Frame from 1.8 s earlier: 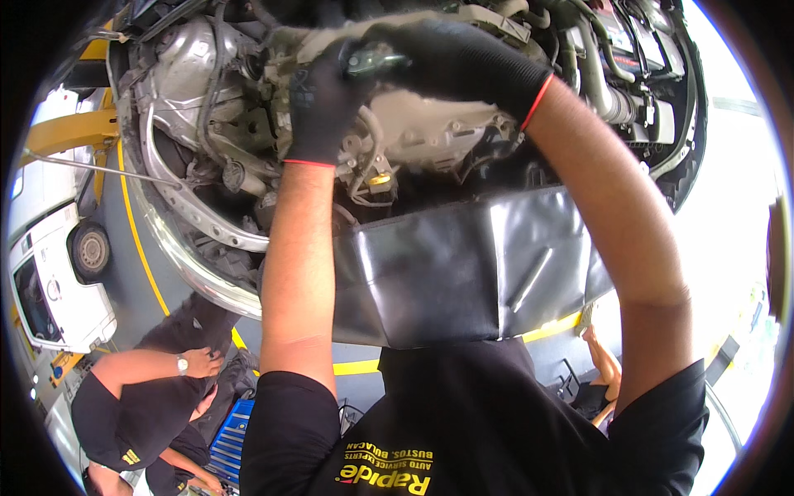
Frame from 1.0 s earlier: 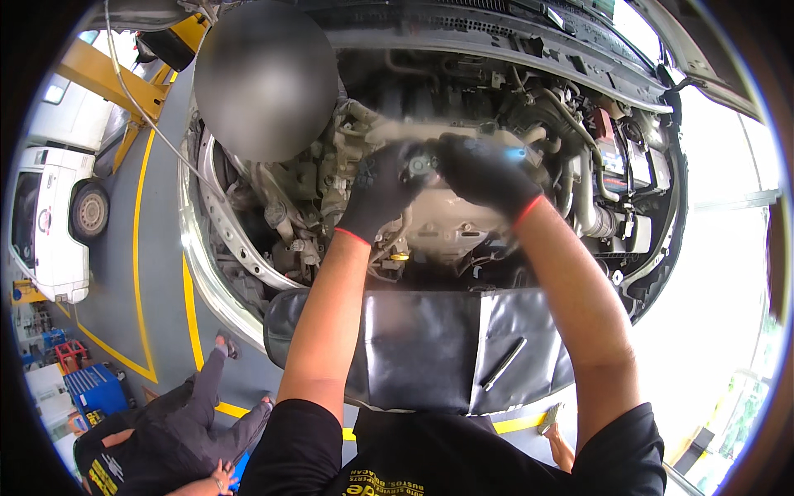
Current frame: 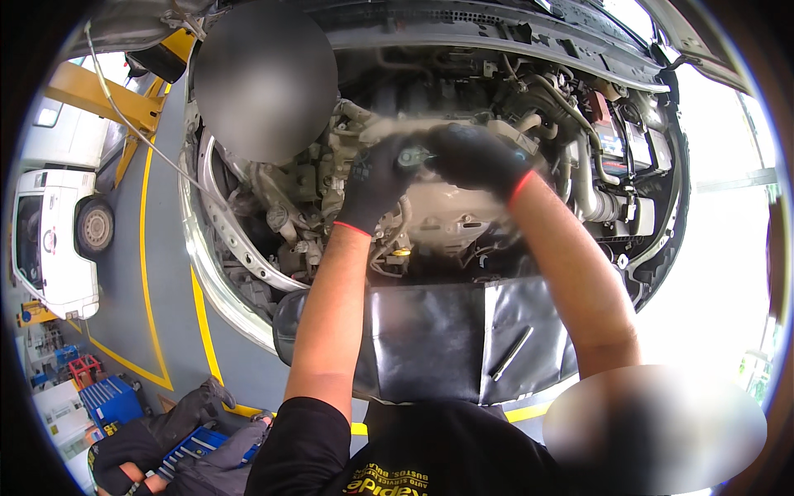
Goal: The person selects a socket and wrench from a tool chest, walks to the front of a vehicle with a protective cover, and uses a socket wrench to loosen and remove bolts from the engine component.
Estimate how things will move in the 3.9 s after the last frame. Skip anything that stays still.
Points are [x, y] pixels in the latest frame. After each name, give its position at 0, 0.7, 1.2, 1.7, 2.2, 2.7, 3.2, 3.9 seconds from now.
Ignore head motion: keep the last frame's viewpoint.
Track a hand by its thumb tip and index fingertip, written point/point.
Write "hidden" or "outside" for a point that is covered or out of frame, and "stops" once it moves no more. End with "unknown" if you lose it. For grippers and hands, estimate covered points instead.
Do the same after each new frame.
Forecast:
left hand: [430, 166]/[416, 140] [417, 170]/[407, 141] [419, 167]/[410, 135] [417, 167]/[404, 132] [411, 163]/[404, 135] [415, 161]/[408, 139] [414, 167]/[402, 136] [425, 288]/[415, 274]
right hand: [435, 161]/[413, 142] [426, 159]/[405, 142] [431, 159]/[412, 142] [424, 164]/[409, 140] [434, 161]/[416, 140] [432, 164]/[421, 143] [407, 171]/[414, 144] [412, 156]/[410, 141]

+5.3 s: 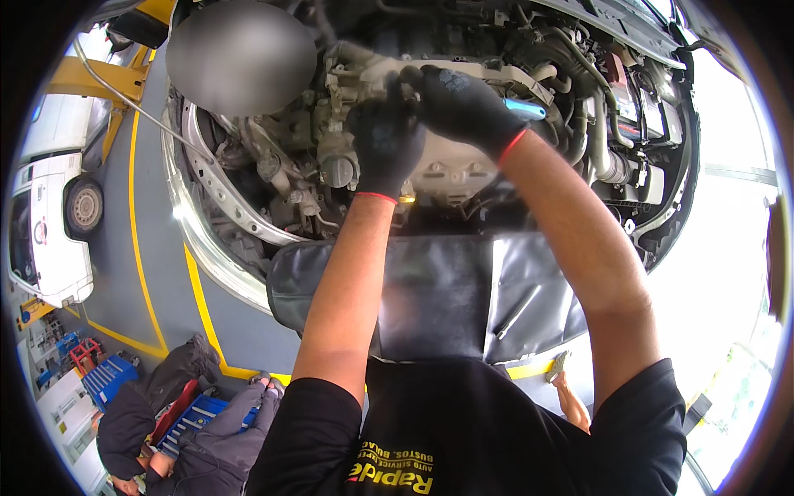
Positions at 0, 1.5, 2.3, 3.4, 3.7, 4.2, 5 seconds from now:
ratchet wrench with blue handle: [474, 99] [564, 287] [564, 291] [566, 292] [566, 290] hidden hidden
left hand: [420, 117]/[395, 77] [414, 114]/[411, 90] [414, 110]/[408, 95] [500, 311]/[509, 300] [497, 308]/[505, 293] [456, 135]/[436, 105] [445, 104]/[431, 101]
right hand: [417, 103]/[403, 76] [539, 274]/[552, 258] [539, 274]/[552, 258] [534, 271]/[548, 257] [537, 272]/[551, 257] [469, 126]/[465, 121] [443, 96]/[440, 99]

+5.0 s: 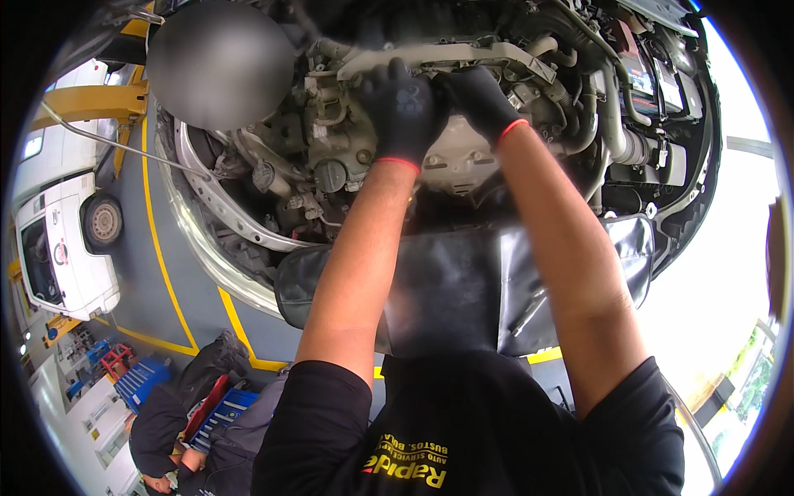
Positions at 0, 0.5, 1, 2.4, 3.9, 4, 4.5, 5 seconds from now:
left hand: [437, 91]/[422, 89] [441, 86]/[428, 85] [436, 107]/[414, 68] [435, 273]/[422, 254] [424, 266]/[411, 250] [425, 267]/[412, 251] [428, 268]/[417, 254] [429, 272]/[418, 255]
right hand: [435, 82]/[434, 86] [439, 82]/[440, 82] [452, 74]/[449, 72] [444, 92]/[447, 95] [525, 308]/[525, 295] [524, 307]/[524, 295] [529, 305]/[526, 297] [535, 5]/[536, 7]

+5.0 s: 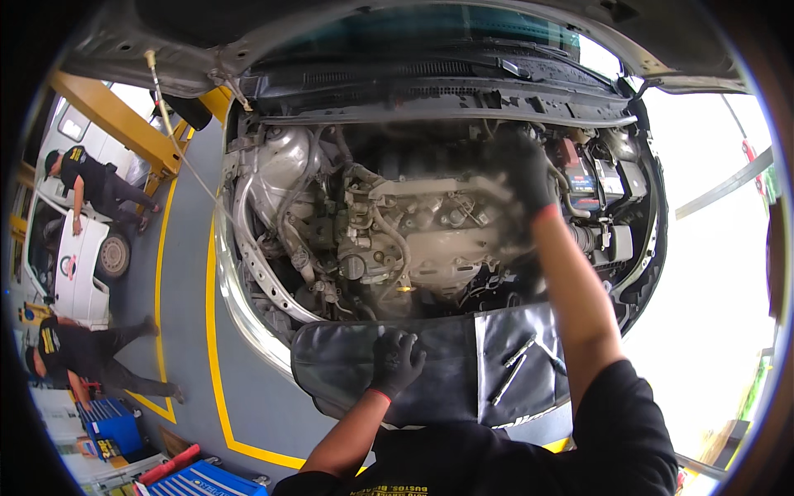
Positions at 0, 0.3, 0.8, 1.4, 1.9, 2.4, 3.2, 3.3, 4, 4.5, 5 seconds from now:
ignition coil: [422, 216] [422, 216] [431, 204] [438, 202] [429, 212] [422, 215] hidden hidden [432, 221] stops
left hand: [422, 351]/[414, 336] [429, 288]/[419, 269] [426, 225]/[415, 182] [423, 222]/[423, 185] [417, 217]/[423, 199] [414, 228]/[417, 202] [407, 256]/[390, 229] [415, 251]/[398, 229] [430, 226]/[413, 215] [421, 228]/[417, 220] [436, 251]/[425, 234]
right hand: [497, 152]/[499, 152] [466, 92]/[472, 93] [434, 209]/[425, 185] [449, 204]/[442, 188] [446, 259]/[452, 246] [458, 301]/[463, 287] [436, 209]/[429, 205] [436, 208]/[429, 204] [436, 212]/[431, 207] [442, 213]/[439, 202] [438, 212]/[436, 202]

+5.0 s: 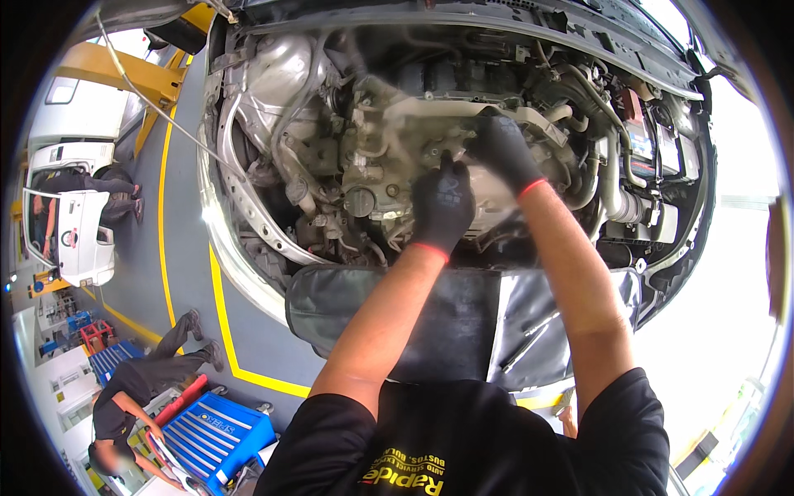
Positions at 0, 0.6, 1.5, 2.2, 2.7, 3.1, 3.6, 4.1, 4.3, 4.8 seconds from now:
ignition coil: [462, 145] [464, 146] [461, 142] [457, 144] [444, 148] [447, 144] [453, 144] [453, 148] [459, 146] [543, 140]
left hand: [465, 189]/[453, 167] [467, 188]/[455, 165] [477, 229]/[470, 201] [437, 288]/[430, 263] [438, 286]/[429, 264] stops
right hand: [472, 142]/[470, 128] [476, 139]/[468, 129] [474, 148]/[464, 133] [460, 155]/[458, 131] [432, 154]/[459, 126] [434, 151]/[463, 123] [435, 144]/[466, 117] [446, 153]/[471, 129] [459, 162]/[480, 133] [542, 154]/[553, 107]

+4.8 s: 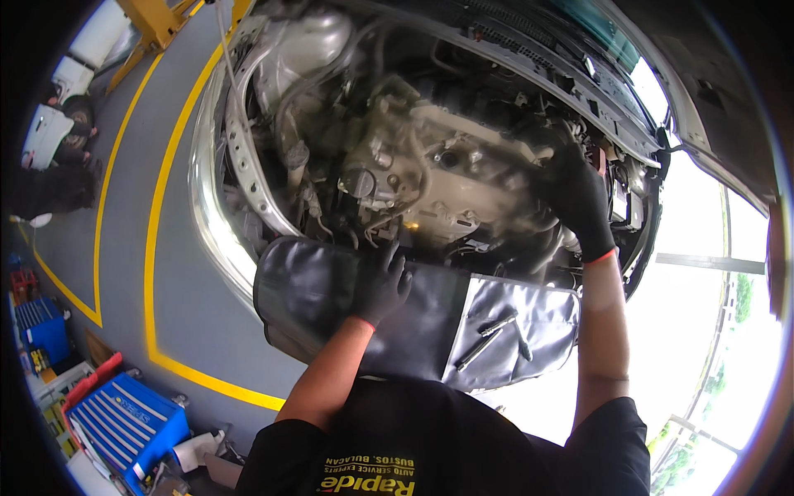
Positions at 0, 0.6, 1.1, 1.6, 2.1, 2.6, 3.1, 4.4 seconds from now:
ratchet wrench with blue handle: [521, 335] [521, 335] [521, 335] [521, 335] [521, 335] [521, 335] [520, 331] [502, 375]
ignition coil: [537, 167] [509, 61] [488, 39] stops
left hand: [407, 275]/[401, 258] [402, 283]/[394, 262] [401, 285]/[394, 266] [409, 269]/[401, 247] [399, 243]/[401, 230] [485, 334]/[488, 289] [480, 329]/[483, 317] [491, 348]/[492, 334]
right hand: [537, 176]/[552, 145] [500, 61]/[515, 61] [507, 45]/[508, 42] [568, 286]/[539, 256] [408, 328]/[417, 289] [479, 288]/[474, 268] [509, 325]/[516, 313] [511, 350]/[515, 337]

